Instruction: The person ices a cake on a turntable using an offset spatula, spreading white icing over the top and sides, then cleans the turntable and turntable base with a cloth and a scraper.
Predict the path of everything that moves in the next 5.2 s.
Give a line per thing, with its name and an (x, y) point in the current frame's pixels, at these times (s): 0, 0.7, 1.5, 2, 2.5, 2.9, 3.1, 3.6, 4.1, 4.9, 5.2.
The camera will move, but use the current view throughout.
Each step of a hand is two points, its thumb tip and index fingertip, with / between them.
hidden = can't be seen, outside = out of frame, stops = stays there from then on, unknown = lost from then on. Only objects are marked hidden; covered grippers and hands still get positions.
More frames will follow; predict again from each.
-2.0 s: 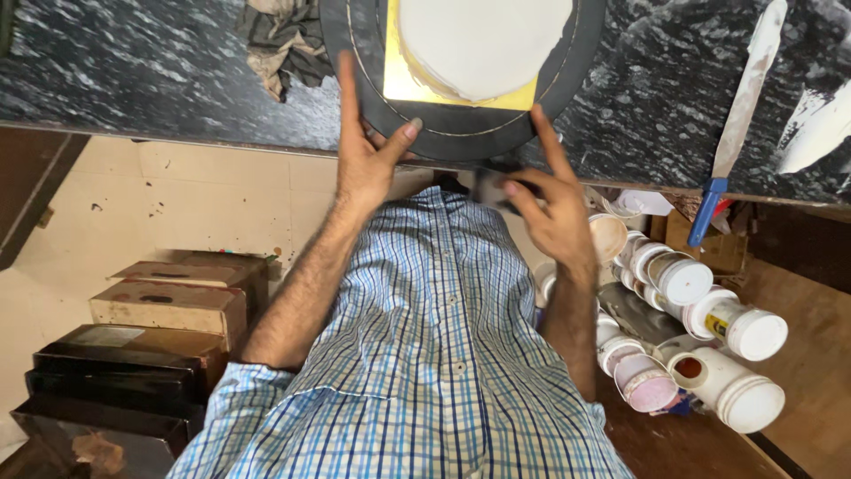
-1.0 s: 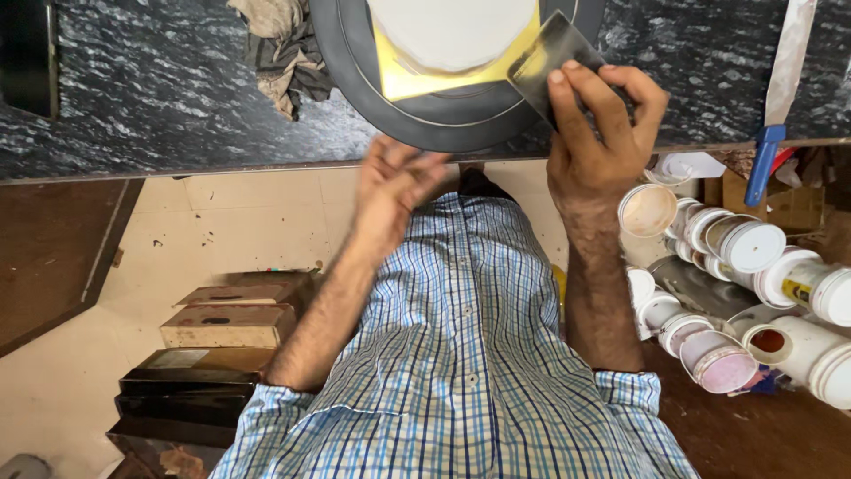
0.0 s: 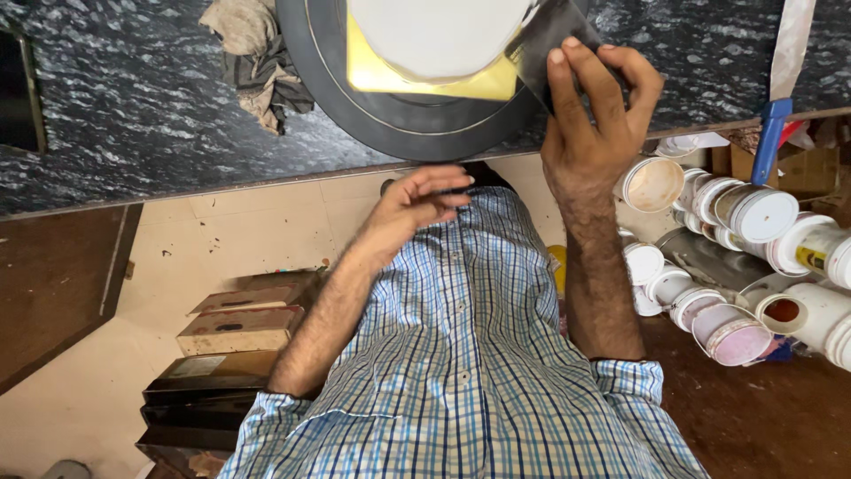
round dark grey turntable: (428, 24) (439, 21) (442, 24) (445, 25) (440, 21) (448, 25) (451, 22) (438, 24) (449, 28) outside outside
white iced cake on gold board: (436, 27) (436, 28) (443, 24) (437, 25) (449, 19) (450, 20) (445, 18) (441, 26) (452, 25) outside outside
dark rectangular scraper: (552, 45) (554, 43) (559, 42) (548, 52) (555, 53) (546, 57) (534, 58) (535, 70) (540, 68) (755, 14) (684, 10)
left hand: (436, 211)/(454, 171) (430, 214)/(441, 164) (413, 194)/(420, 156) (437, 222)/(457, 173) (402, 196)/(385, 134) (380, 175)/(359, 109) (417, 201)/(402, 138) (387, 165)/(357, 100) (378, 166)/(337, 110) (373, 114)/(373, 90) (356, 82)/(364, 84)
right hand: (566, 89)/(550, 53) (557, 94)/(549, 58) (562, 94)/(556, 57) (548, 104)/(544, 63) (543, 114)/(547, 67) (537, 114)/(538, 72) (529, 117)/(529, 76) (527, 124)/(527, 82) (527, 118)/(528, 79) (738, 81)/(748, 45) (651, 79)/(656, 41)

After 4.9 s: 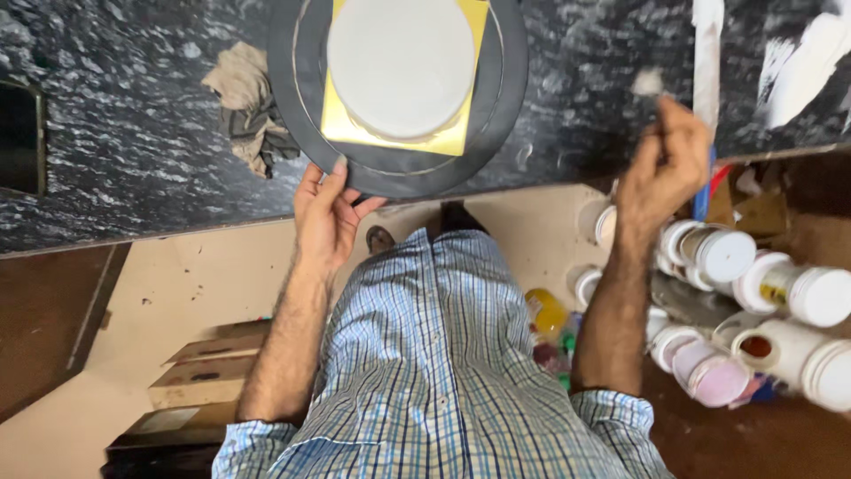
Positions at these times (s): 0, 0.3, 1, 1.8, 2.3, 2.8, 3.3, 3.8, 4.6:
round dark grey turntable: (398, 73) (375, 37) (340, 36) (372, 122) stops
white iced cake on gold board: (400, 64) (375, 32) (343, 45) (371, 112) stops
dark rectangular scraper: (650, 90) (608, 78) outside outside outside hidden hidden hidden hidden
white triangular serrated scraper: hidden outside outside outside outside (464, 217) (348, 252) (352, 262) (337, 236)
crumpled grey-beige cloth: (249, 106) (249, 106) (249, 106) (249, 106) (269, 122) (379, 231) (362, 267) (317, 232) (310, 245)
left hand: (342, 171)/(343, 149) (328, 142)/(336, 142) (313, 156)/(324, 146) (230, 143)/(220, 142) (270, 105)/(243, 85) (365, 255)/(339, 215) (321, 239)/(323, 235) (286, 259)/(270, 229) (305, 250)/(297, 241)
right hand: (660, 136)/(662, 107) (595, 130)/(595, 99) outside outside outside (488, 211)/(487, 216) (351, 277)/(377, 276) (360, 289)/(373, 303) (344, 273)/(354, 287)

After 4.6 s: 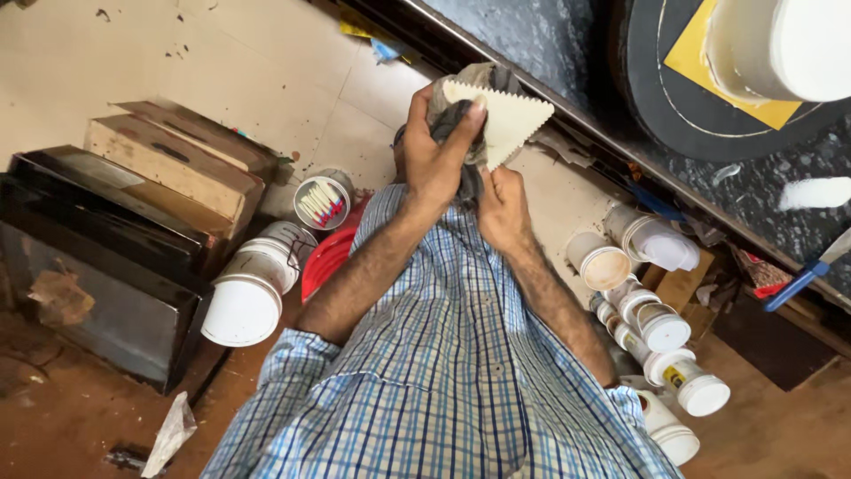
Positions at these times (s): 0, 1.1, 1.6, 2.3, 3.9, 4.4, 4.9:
round dark grey turntable: (738, 56) (738, 56) (738, 56) (738, 56) hidden (777, 31) (748, 40)
white iced cake on gold board: (787, 40) (787, 40) (787, 40) (787, 40) hidden (761, 22) (748, 24)
white triangular serrated scraper: (503, 120) (491, 159) (485, 179) (460, 184) (719, 77) (710, 78) (696, 76)
crumpled grey-beige cloth: (465, 106) (422, 65) (373, 44) (443, 101) outside stops
left hand: (476, 111)/(454, 91) (391, 33)/(392, 36) (337, 5)/(358, 12) (425, 47)/(420, 46) unknown
right hand: (480, 163)/(470, 182) (485, 191)/(486, 231) (483, 218)/(485, 252) (471, 215)/(483, 224) (732, 108)/(774, 92) (726, 126)/(771, 111) (720, 135)/(766, 118)

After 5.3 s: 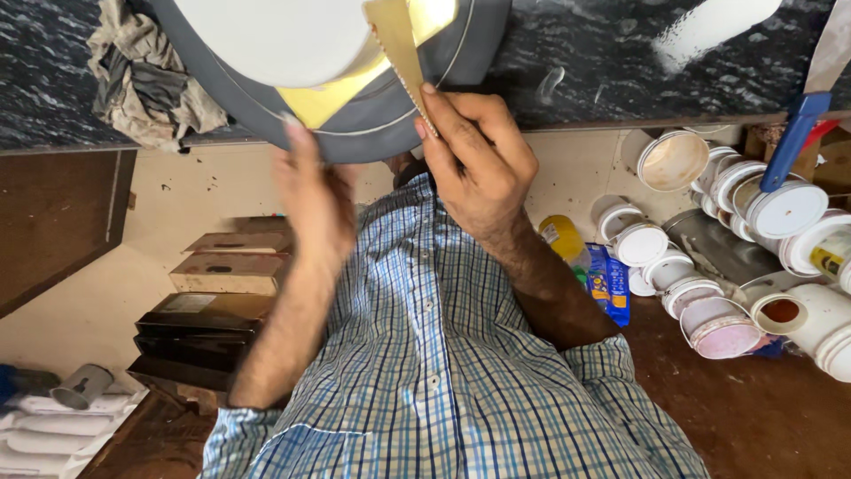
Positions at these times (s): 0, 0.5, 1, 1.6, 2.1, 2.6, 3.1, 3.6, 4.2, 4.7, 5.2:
round dark grey turntable: (332, 27) (337, 18) (339, 15) (354, 1) outside outside outside outside outside (337, 28) (324, 32)
white iced cake on gold board: (286, 32) (305, 27) (317, 19) (313, 6) outside outside outside outside outside (320, 31) (337, 25)
dark rectangular scraper: hidden hidden hidden hidden hidden hidden outside outside outside (481, 6) (484, 9)
white triangular serrated scraper: (399, 51) (411, 51) (418, 52) (423, 61) outside outside outside outside hidden hidden hidden
left hand: (300, 126)/(312, 107) (292, 168)/(254, 95) (303, 179)/(279, 112) (324, 199)/(326, 135) (304, 75)/(317, 59) (181, 71)/(204, 50) (206, 93)/(217, 74) (190, 81)/(215, 63) outside (191, 20)/(222, 19) (323, 169)/(297, 111)
right hand: (421, 118)/(429, 84) (435, 118)/(445, 86) (439, 123)/(450, 91) (442, 131)/(454, 100) (695, 33)/(700, 14) (628, 15)/(606, 17) outside outside outside (493, 3)/(518, 4) outside

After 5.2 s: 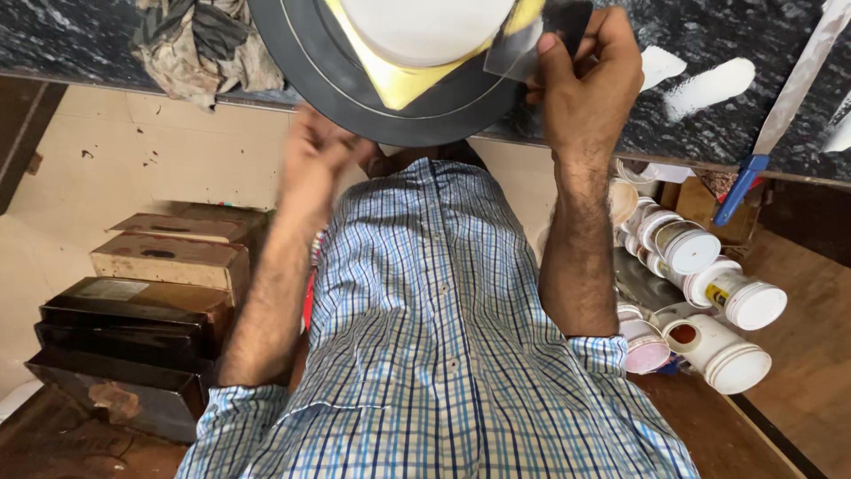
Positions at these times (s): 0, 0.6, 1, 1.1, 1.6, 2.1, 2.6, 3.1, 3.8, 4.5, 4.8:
round dark grey turntable: (399, 24) (405, 12) outside outside outside (364, 10) (355, 9) (350, 4) stops
white iced cake on gold board: (423, 21) (416, 13) outside outside outside (325, 9) (310, 5) (307, 2) (313, 12) stops
dark rectangular scraper: (535, 40) (534, 42) (636, 38) outside outside (484, 30) (496, 27) (500, 26) (505, 22) (513, 22) (496, 41)
left hand: (348, 148)/(332, 89) (338, 145)/(318, 79) (338, 161)/(334, 108) (339, 146)/(333, 102) (349, 163)/(350, 114) (271, 145)/(253, 79) (275, 146)/(253, 82) (292, 151)/(267, 88) (300, 150)/(267, 85) (292, 151)/(251, 81) (290, 152)/(252, 82)
right hand: (548, 31)/(566, 39) (545, 36)/(564, 46) (675, 42)/(684, 49) outside (662, 9)/outside (504, 70)/(520, 63) (502, 60)/(513, 51) (502, 59)/(507, 52) (508, 63)/(512, 59) (517, 64)/(517, 58) (508, 63)/(510, 60)

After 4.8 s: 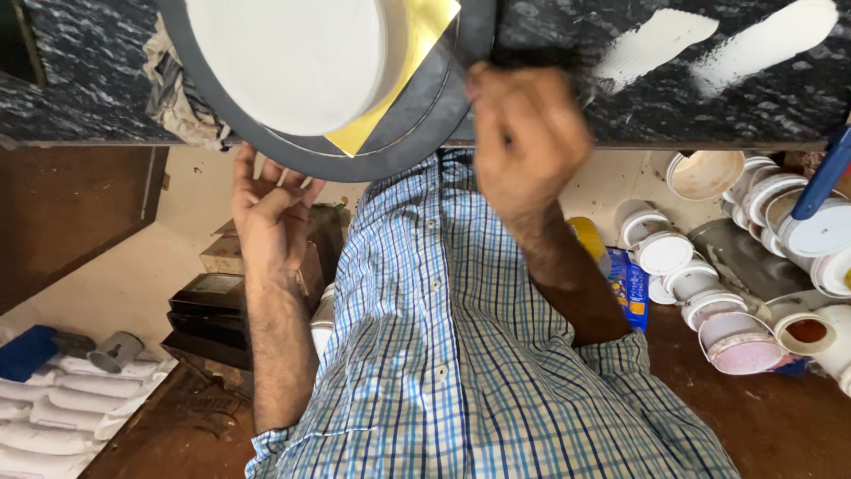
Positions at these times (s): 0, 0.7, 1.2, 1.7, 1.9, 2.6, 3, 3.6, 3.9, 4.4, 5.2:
round dark grey turntable: (326, 37) (324, 33) (322, 29) (323, 32) (320, 28) (321, 33) (320, 30) (323, 29) (325, 28) (328, 30) (320, 18)
white iced cake on gold board: (291, 48) (291, 41) (289, 36) (290, 36) (284, 32) (278, 35) (276, 32) (278, 30) (276, 29) (276, 31) (291, 13)
dark rectangular scraper: (459, 56) (466, 23) (460, 43) (442, 52) (466, 33) (475, 18) (466, 23) (447, 13) (406, 32) (401, 43) outside
left hand: (293, 194)/(253, 132) (286, 194)/(245, 137) (286, 194)/(250, 135) (286, 188)/(251, 134) (288, 192)/(249, 136) (283, 191)/(245, 138) (284, 194)/(242, 138) (295, 192)/(254, 136) (296, 194)/(254, 139) (301, 194)/(259, 139) (244, 155)/(266, 135)
right hand: (478, 79)/(478, 76) (480, 75)/(484, 66) (478, 81)/(480, 74) (477, 73)/(475, 77) (480, 76)/(482, 69) (479, 67)/(480, 69) (485, 60)/(485, 54) (471, 67)/(473, 64) (471, 66)/(469, 74) (470, 70)/(469, 64) (581, 7)/outside

